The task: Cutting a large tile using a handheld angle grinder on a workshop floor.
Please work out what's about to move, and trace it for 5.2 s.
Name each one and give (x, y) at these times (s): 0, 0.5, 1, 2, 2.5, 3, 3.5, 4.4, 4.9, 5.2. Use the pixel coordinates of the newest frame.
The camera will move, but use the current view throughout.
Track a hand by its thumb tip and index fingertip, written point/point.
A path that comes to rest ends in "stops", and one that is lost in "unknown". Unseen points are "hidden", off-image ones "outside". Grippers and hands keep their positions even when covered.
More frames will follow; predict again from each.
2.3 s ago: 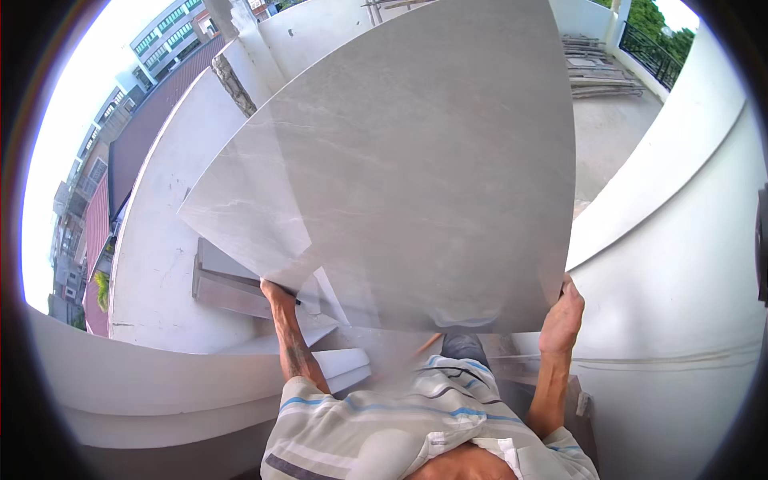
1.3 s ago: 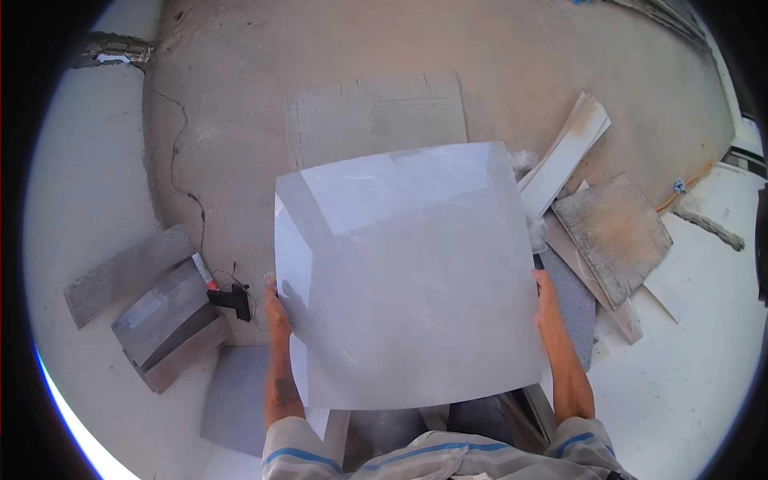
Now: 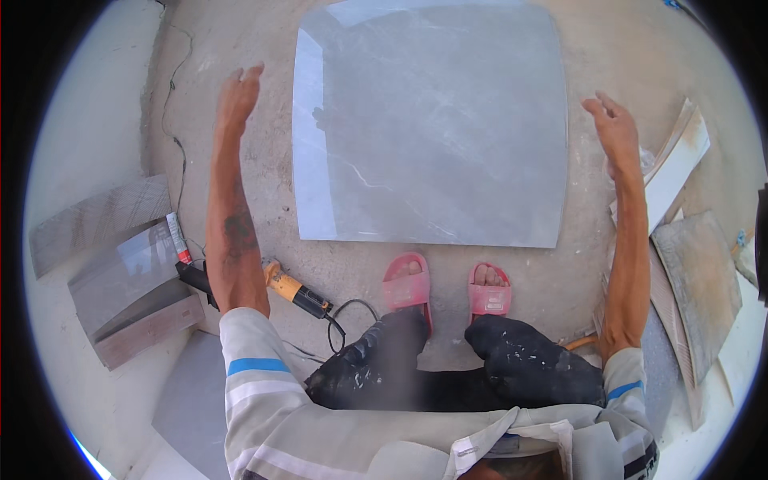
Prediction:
orange and black corded angle grinder: (292, 289) (292, 289) (287, 283) (454, 301) (273, 108) outside (458, 4) (527, 30) stops
left hand: (248, 69)/(234, 75) (247, 303)/(240, 323) (302, 275)/(296, 276) (467, 343)/(473, 309) (272, 80)/(274, 95) (311, 0)/(304, 18) (468, 10)/(463, 6) (536, 44)/(532, 34) stops

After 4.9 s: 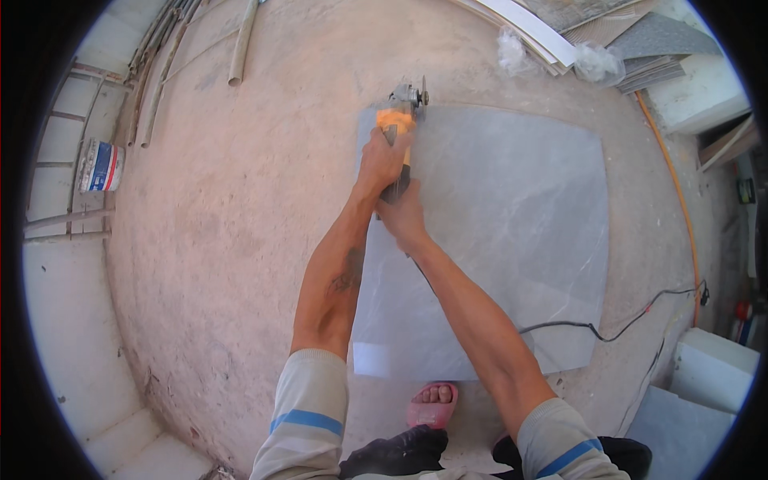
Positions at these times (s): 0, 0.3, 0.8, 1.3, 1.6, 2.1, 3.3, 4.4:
orange and black corded angle grinder: (395, 140) (393, 142) (393, 140) (395, 139) (395, 138) (396, 134) (395, 153) (390, 176)
left hand: (411, 134)/(384, 136) (411, 134)/(382, 138) (411, 133)/(382, 136) (410, 127)/(376, 132) (410, 124)/(374, 131) (412, 121)/(372, 126) (411, 143)/(375, 147) (410, 169)/(372, 173)
right hand: (368, 195)/(396, 183) (366, 193)/(394, 184) (369, 195)/(395, 182) (366, 189)/(393, 183) (367, 186)/(389, 187) (366, 177)/(389, 182) (366, 201)/(387, 201) (364, 231)/(387, 228)

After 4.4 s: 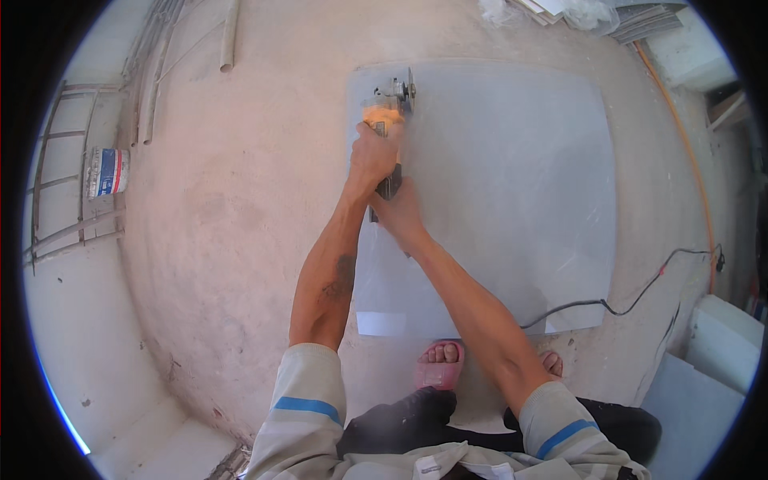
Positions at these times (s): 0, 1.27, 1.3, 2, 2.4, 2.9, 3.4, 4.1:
orange and black corded angle grinder: (385, 134) (386, 145) (387, 146) (383, 155) (382, 161) (384, 165) (378, 170) (378, 180)
left hand: (404, 125)/(369, 133) (400, 136)/(366, 143) (401, 136)/(367, 143) (399, 148)/(365, 151) (398, 153)/(365, 158) (399, 159)/(364, 162) (395, 166)/(362, 167) (396, 176)/(364, 180)
right hand: (361, 189)/(386, 186) (361, 200)/(384, 194) (361, 200)/(384, 194) (360, 211)/(383, 205) (359, 219)/(383, 212) (359, 224)/(384, 216) (357, 229)/(380, 214) (358, 240)/(378, 221)

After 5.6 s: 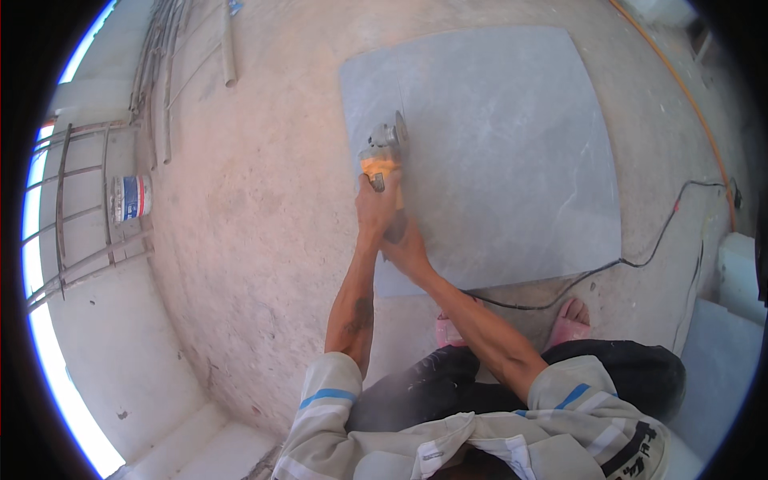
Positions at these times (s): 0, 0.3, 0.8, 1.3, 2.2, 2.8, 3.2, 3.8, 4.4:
orange and black corded angle grinder: (384, 178) (383, 183) (385, 192) (385, 194) (383, 162) (378, 136) (381, 112) (374, 98) (371, 89)
left hand: (397, 172)/(371, 178) (396, 178)/(375, 188) (393, 181)/(376, 194) (389, 180)/(376, 194) (385, 146)/(373, 166) (381, 117)/(368, 138) (379, 94)/(365, 116) (374, 78)/(360, 101) (374, 69)/(360, 92)
right hand: (368, 236)/(391, 218) (371, 243)/(391, 225) (374, 250)/(396, 231) (374, 250)/(398, 234) (369, 219)/(394, 204) (364, 186)/(388, 175) (361, 160)/(387, 153) (356, 145)/(383, 139) (357, 133)/(383, 129)

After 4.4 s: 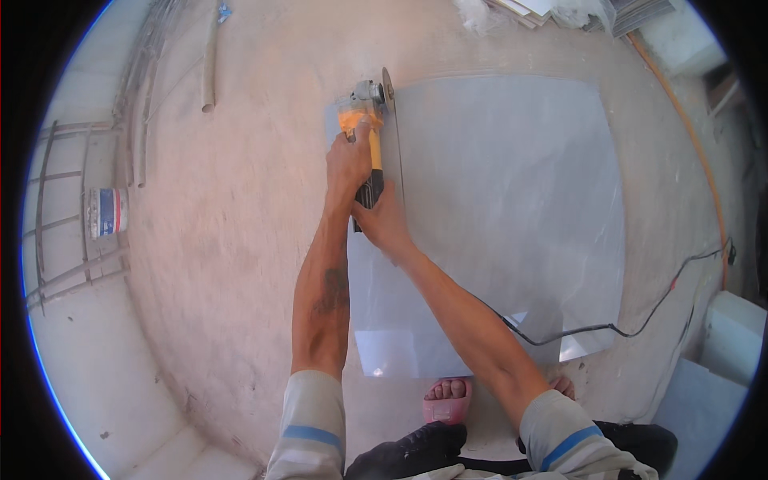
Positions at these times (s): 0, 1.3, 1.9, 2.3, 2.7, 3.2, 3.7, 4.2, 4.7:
orange and black corded angle grinder: (364, 140) (364, 133) (365, 151) (366, 153) (369, 161) (369, 174) (371, 188) (373, 191) (371, 205)
left hand: (369, 117)/(351, 138) (376, 113)/(367, 118) (375, 124)/(351, 146) (379, 125)/(355, 144) (380, 135)/(354, 154) (377, 148)/(350, 167) (380, 166)/(351, 183) (387, 169)/(354, 184) (385, 189)/(354, 202)
right hand: (345, 199)/(375, 190) (340, 185)/(371, 165) (342, 207)/(374, 183) (344, 204)/(371, 185) (344, 215)/(373, 204) (347, 232)/(376, 223) (348, 250)/(377, 240) (350, 250)/(378, 241) (350, 267)/(377, 254)

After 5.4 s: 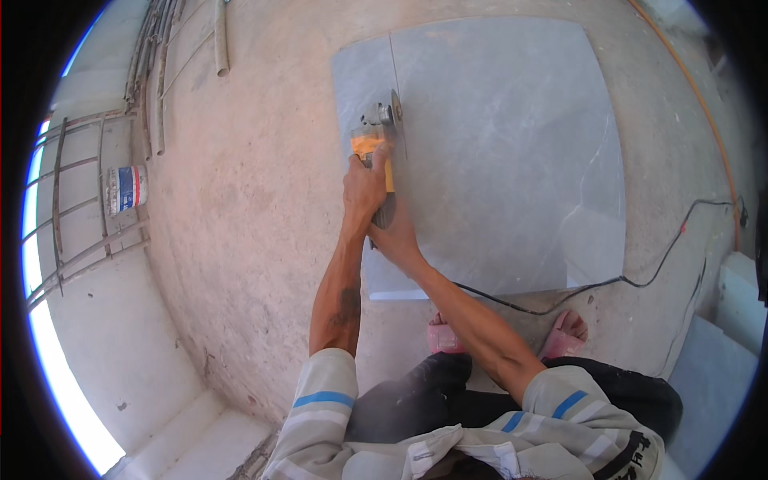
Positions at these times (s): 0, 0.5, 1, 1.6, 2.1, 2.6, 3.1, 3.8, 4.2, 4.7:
orange and black corded angle grinder: (374, 162) (373, 174) (375, 176) (377, 180) (380, 182) (323, 162) (394, 157) (411, 142) (388, 189) (503, 245)
left hand: (385, 144)/(361, 162) (384, 158)/(362, 173) (386, 160)/(365, 178) (388, 168)/(366, 182) (391, 167)/(368, 182) (354, 165)/(328, 162) (403, 142)/(402, 142) (417, 124)/(420, 124) (373, 169)/(387, 174) (498, 238)/(499, 234)
right hand: (357, 219)/(382, 203) (358, 232)/(385, 214) (360, 234)/(388, 214) (365, 242)/(387, 216) (368, 241)/(392, 221) (337, 252)/(364, 200) (607, 286)/(597, 260) (747, 228)/(756, 221) (617, 45)/(615, 29) (472, 38)/(466, 17)

